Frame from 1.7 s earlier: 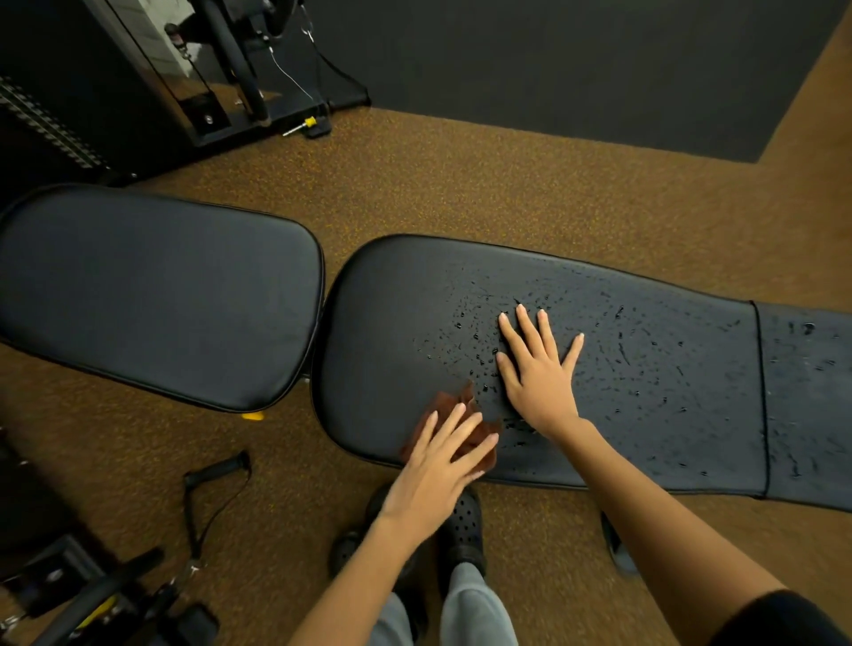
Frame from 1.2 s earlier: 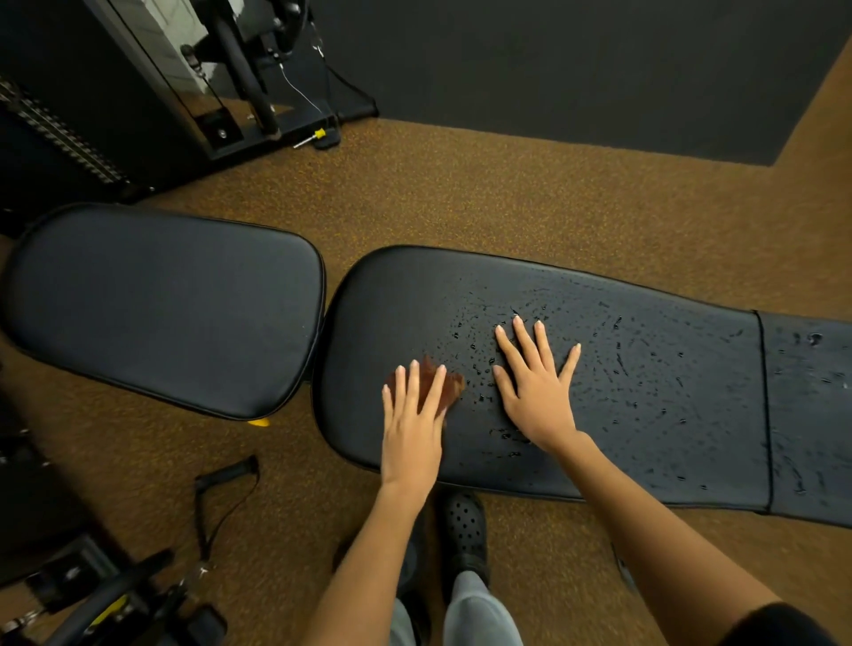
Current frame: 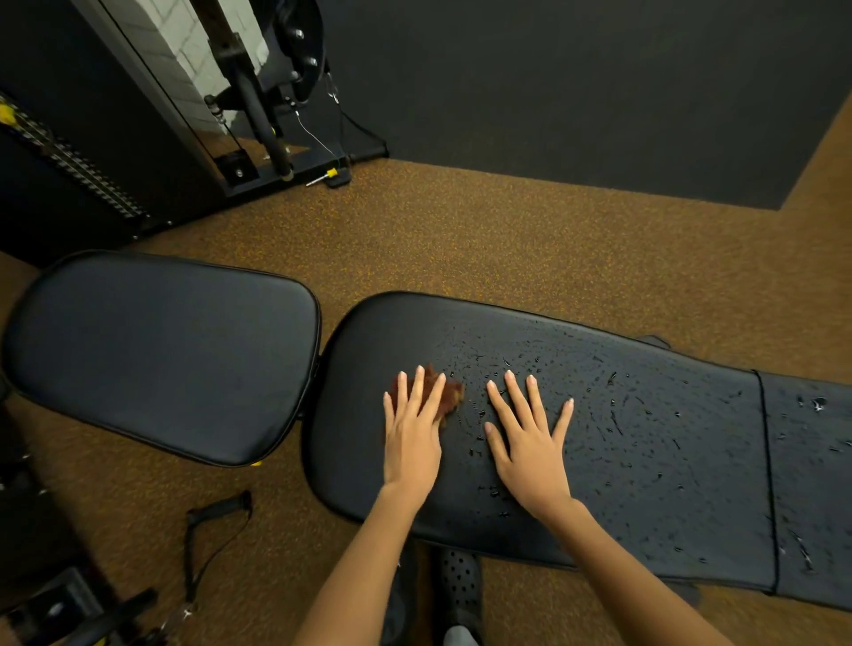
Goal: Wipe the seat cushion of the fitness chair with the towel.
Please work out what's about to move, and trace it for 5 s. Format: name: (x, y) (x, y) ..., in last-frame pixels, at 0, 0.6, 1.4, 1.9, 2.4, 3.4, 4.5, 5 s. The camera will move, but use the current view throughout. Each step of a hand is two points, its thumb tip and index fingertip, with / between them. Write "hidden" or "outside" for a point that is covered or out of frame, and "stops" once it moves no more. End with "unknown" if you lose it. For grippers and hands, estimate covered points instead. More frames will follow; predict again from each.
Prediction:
brown towel: (426, 398) (436, 395) (435, 346) (460, 357) (479, 361) (486, 333) (510, 384) (516, 408)
left hand: (431, 412)/(435, 366) (435, 413)/(453, 369) (452, 355)/(447, 319) (434, 342)/(434, 318) (415, 372)/(409, 334) (431, 373)/(432, 334) (443, 391)/(451, 351) (438, 399)/(451, 358)
right hand: (491, 423)/(494, 384) (499, 422)/(496, 383) (503, 393)/(506, 357) (446, 387)/(443, 348) (468, 378)/(467, 348) (460, 335)/(466, 310) (496, 396)/(490, 364) (499, 428)/(485, 393)

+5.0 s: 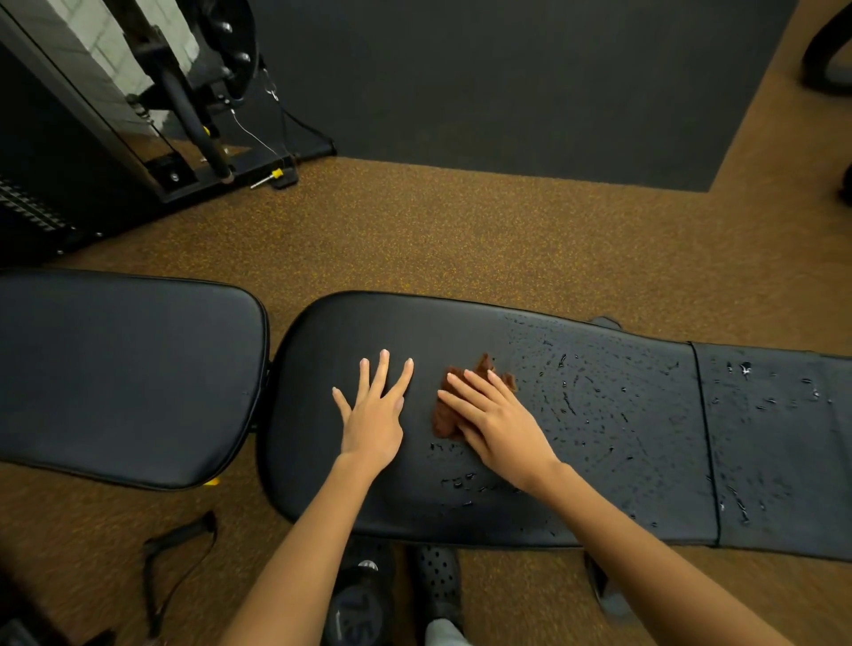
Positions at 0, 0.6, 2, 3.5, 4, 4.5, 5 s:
brown towel: (473, 398) (460, 433) (465, 501) (531, 470) (484, 483) (462, 432) (463, 451)
left hand: (395, 397)/(406, 354) (391, 406)/(407, 360) (402, 421)/(409, 373) (405, 422)/(409, 374) (404, 421)/(410, 375) (405, 420)/(412, 376) (503, 488)/(494, 433)
right hand: (457, 420)/(441, 386) (449, 462)/(425, 427) (459, 536)/(437, 513) (520, 517)/(519, 456) (465, 536)/(455, 479) (428, 465)/(432, 414) (577, 403)/(580, 369)

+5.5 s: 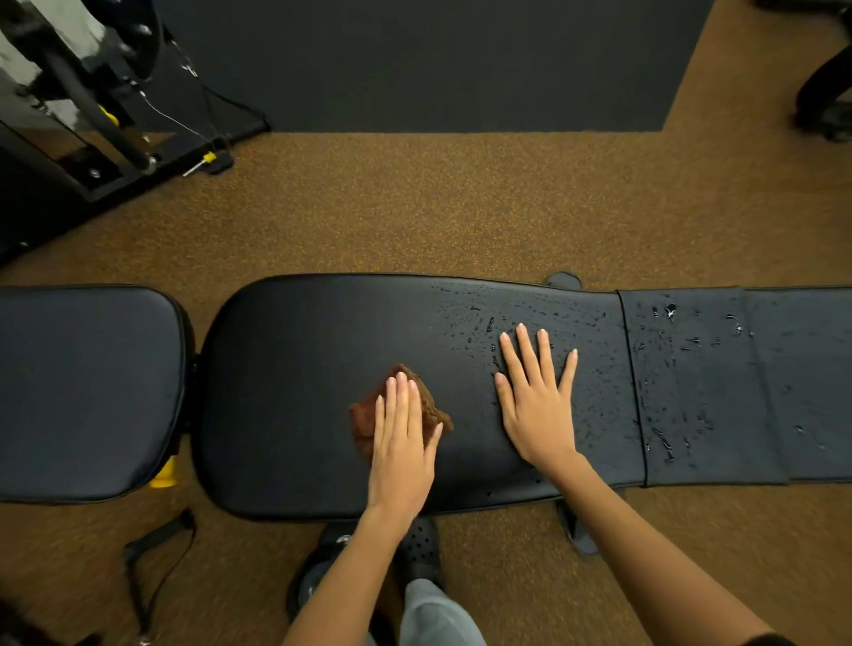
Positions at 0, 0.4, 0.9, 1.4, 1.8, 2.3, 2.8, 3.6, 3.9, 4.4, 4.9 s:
brown towel: (398, 416) (428, 381) (418, 326) (452, 336) (426, 330) (464, 371) (479, 365) (484, 361) (471, 308) (464, 404) (485, 428)
left hand: (437, 426)/(410, 387) (453, 407)/(465, 362) (449, 338)/(445, 295) (486, 357)/(493, 314) (462, 324)/(438, 286) (486, 401)/(501, 356) (517, 382)/(518, 337) (497, 383)/(522, 340) (485, 321)/(488, 273) (461, 435)/(504, 399) (498, 467)/(530, 425)
right hand: (501, 376)/(508, 339) (501, 378)/(510, 339) (500, 377)/(511, 339) (512, 370)/(516, 336) (537, 346)/(541, 310) (542, 347)/(543, 310) stops

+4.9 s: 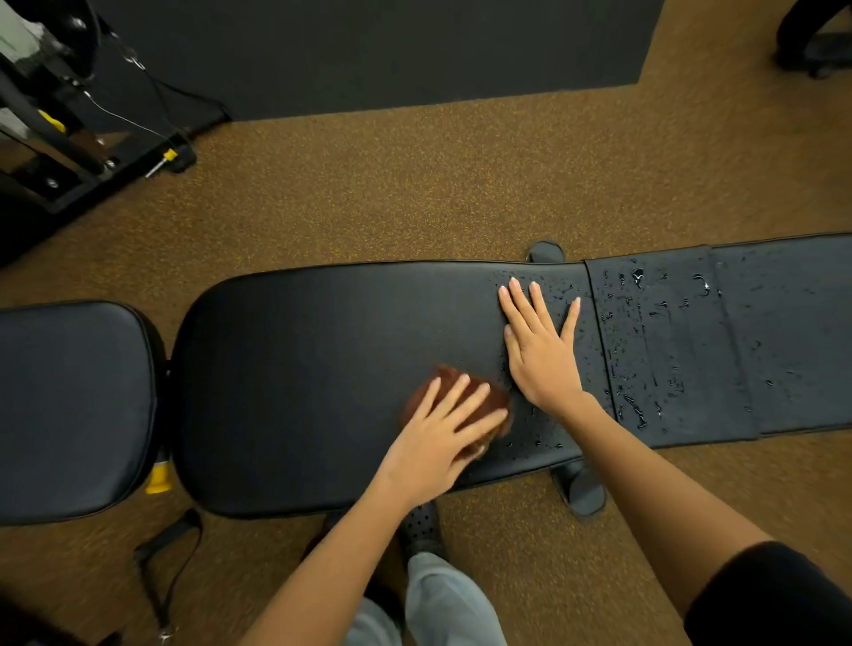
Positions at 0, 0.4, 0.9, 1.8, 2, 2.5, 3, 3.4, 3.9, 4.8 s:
brown towel: (458, 410) (400, 384) (446, 414) (473, 420) (479, 408) (530, 419) (529, 424) (516, 403) (556, 387) (530, 428)
left hand: (474, 447)/(502, 404) (416, 408)/(418, 355) (470, 435)/(477, 388) (449, 396)/(423, 355) (416, 401)/(405, 362) (465, 418)/(449, 375) (466, 410)/(454, 370) (466, 401)/(450, 365) (459, 394)/(443, 357) (453, 377)/(438, 343)
right hand: (512, 327)/(505, 290) (508, 326)/(504, 288) (506, 324)/(503, 284) (482, 407)/(467, 370) (440, 446)/(444, 381) (515, 452)/(501, 401) (510, 464)/(491, 411) (481, 433)/(473, 388) (544, 396)/(537, 360) (514, 464)/(487, 454)

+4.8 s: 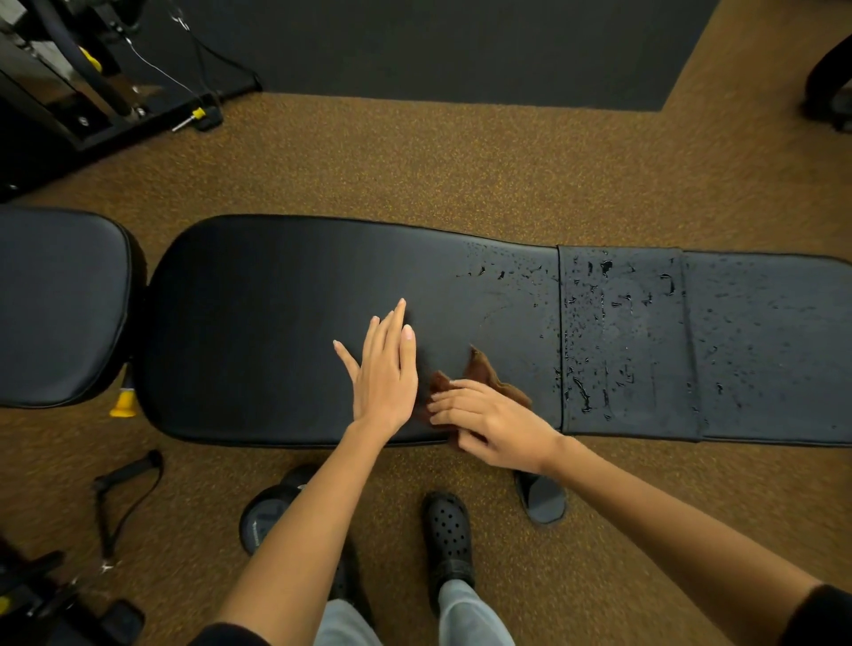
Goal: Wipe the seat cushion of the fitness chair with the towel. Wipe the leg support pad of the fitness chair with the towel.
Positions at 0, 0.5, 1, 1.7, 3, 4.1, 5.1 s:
brown towel: (477, 396) (442, 349) (465, 365) (513, 299) (494, 275) (458, 382) (507, 314)
left hand: (406, 329)/(400, 299) (399, 329)/(392, 298) (427, 338)/(424, 310) (422, 357)/(423, 312) (422, 357)/(423, 312) (472, 389)/(454, 344) (530, 327)/(530, 293)
right hand: (455, 427)/(431, 414) (395, 373)/(385, 328) (441, 384)/(444, 338) (483, 303)/(495, 273) (453, 284)/(472, 243) (530, 318)/(521, 282) (603, 292)/(603, 257)

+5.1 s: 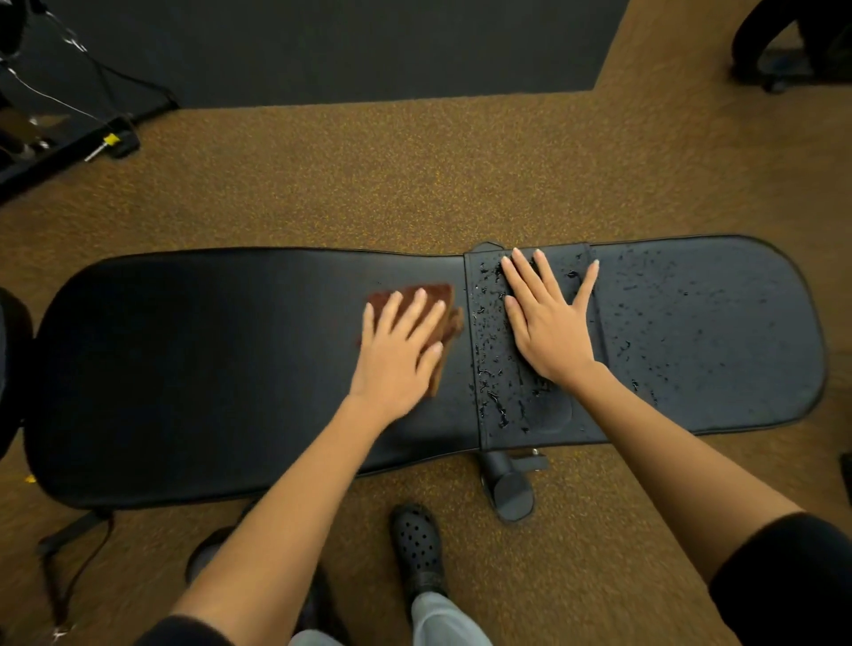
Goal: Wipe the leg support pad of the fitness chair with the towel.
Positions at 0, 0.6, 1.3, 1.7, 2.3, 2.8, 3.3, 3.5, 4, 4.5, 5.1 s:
brown towel: (414, 333) (422, 399) (459, 382) (394, 349) (418, 291) (481, 287) (492, 327) (489, 293) (484, 311) (501, 342) (504, 327)
left hand: (437, 344)/(438, 307) (434, 403)/(435, 363) (479, 392)/(477, 351) (414, 351)/(397, 309) (436, 277)/(431, 246) (509, 296)/(510, 258) (510, 326)/(510, 292) (514, 287)/(504, 252) (501, 307)/(492, 272) (512, 333)/(513, 298) (429, 333)/(414, 300)
right hand: (510, 299)/(510, 261) (509, 298)/(509, 259) (527, 313)/(522, 277) (526, 313)/(522, 277) (530, 310)/(530, 276) (564, 305)/(574, 270) (562, 308)/(574, 273) (560, 311)/(573, 275) (561, 311)/(574, 275) (546, 318)/(543, 280) (480, 335)/(480, 300)

